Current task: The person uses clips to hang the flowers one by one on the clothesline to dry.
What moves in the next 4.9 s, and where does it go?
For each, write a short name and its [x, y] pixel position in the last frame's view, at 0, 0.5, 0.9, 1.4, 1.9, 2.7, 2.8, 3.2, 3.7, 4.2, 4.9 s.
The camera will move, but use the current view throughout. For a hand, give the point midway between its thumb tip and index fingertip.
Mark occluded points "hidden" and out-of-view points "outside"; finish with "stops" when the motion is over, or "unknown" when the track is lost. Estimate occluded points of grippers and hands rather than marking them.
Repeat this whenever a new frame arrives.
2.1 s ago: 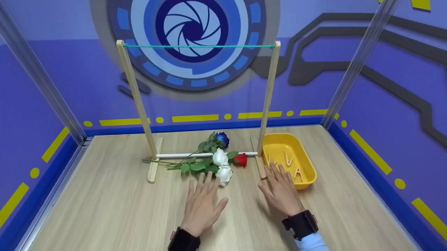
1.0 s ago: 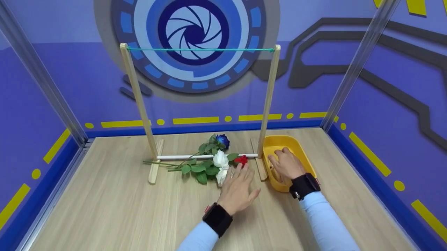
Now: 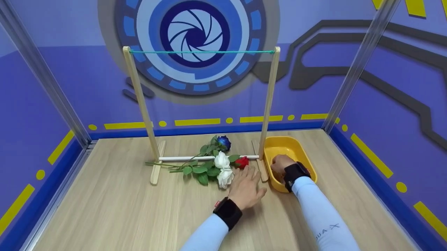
beige clip with hook: hidden hidden hidden hidden [256, 160] [246, 174] [245, 174] [241, 178] [242, 178] [243, 177] [246, 175]
left hand: [264, 181] [263, 182] [260, 181] [252, 180] [240, 180] [238, 184] [239, 184] [241, 185] [240, 188] [240, 190] [228, 179]
right hand: [275, 171] [275, 171] [275, 165] [272, 161] [257, 168] [246, 180] [245, 180] [243, 182] [241, 183] [241, 184] [244, 183]

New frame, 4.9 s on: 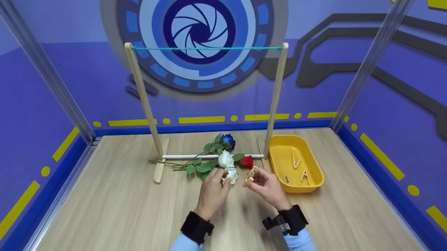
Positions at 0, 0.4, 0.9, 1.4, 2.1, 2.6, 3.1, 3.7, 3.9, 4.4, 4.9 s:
blue rose: [219, 145] [219, 145] [219, 145] [219, 145] [219, 145] [220, 139] [228, 143] [235, 164] [238, 173] [242, 192] [240, 195]
beige clip with hook: [250, 176] [252, 175] [253, 174] [254, 174] [254, 174] [254, 174] [256, 173] [261, 169] stops
left hand: [232, 179] [218, 164] [204, 159] [198, 162] [195, 160] [196, 155] [202, 154] [205, 175] [207, 183] [210, 195] [209, 199]
right hand: [249, 183] [251, 182] [252, 182] [252, 182] [252, 182] [252, 182] [254, 181] [259, 176] stops

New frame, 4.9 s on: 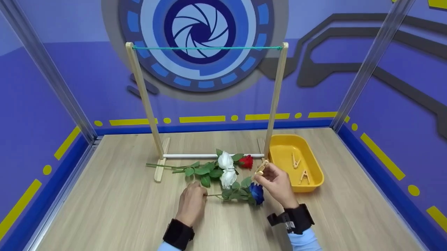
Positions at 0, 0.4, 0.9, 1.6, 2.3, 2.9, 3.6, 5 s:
blue rose: [240, 195] [239, 195] [240, 195] [240, 197] [232, 206] [235, 201] [234, 181] [248, 130]
beige clip with hook: [260, 170] [260, 170] [258, 171] [257, 172] [257, 171] [259, 169] [263, 146] [275, 55]
left hand: [209, 198] [207, 198] [218, 197] [217, 200] [217, 189] [219, 177] [237, 153] [260, 98]
right hand: [258, 177] [258, 178] [256, 178] [255, 179] [255, 178] [257, 176] [263, 152] [275, 62]

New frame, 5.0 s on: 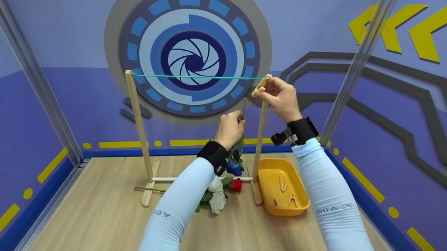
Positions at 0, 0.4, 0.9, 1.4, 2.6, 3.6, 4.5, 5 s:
blue rose: [237, 153] [244, 143] [250, 135] [250, 132] [253, 131] [246, 130] stops
beige clip with hook: [261, 86] [263, 71] [262, 70] [261, 71] [259, 74] [257, 74] [254, 76] [254, 76]
left hand: [248, 123] [252, 114] [253, 107] [251, 104] [254, 102] [251, 106] [239, 123] [226, 145]
right hand: [261, 91] [262, 78] [263, 75] [262, 75] [259, 78] [260, 78] [268, 98] [267, 126]

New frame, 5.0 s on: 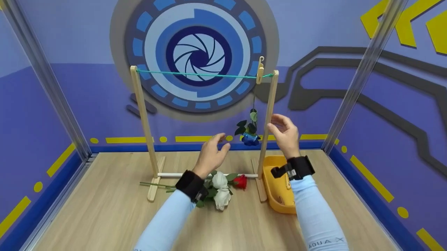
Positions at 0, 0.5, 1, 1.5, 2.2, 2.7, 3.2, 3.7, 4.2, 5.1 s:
pink clip with hook: [281, 199] hidden hidden hidden hidden hidden hidden [278, 189] [273, 181] [242, 188]
left hand: [231, 142] [225, 164] [226, 178] [229, 185] [247, 195] [258, 200] [262, 205] [261, 204] [256, 197] [241, 197]
right hand: [273, 123] [267, 149] [265, 171] [268, 180] [286, 185] [282, 195] [281, 201] [280, 196] [274, 181] [244, 192]

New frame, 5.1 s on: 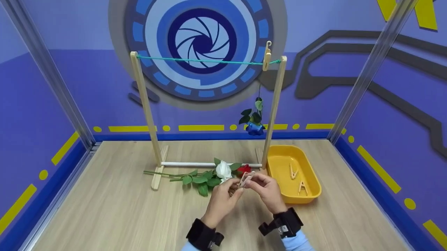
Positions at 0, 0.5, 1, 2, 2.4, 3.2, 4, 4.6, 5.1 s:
left hand: [245, 187] [244, 186] [244, 190] [243, 190] [233, 185] [204, 177] [212, 178] [216, 170] [216, 168]

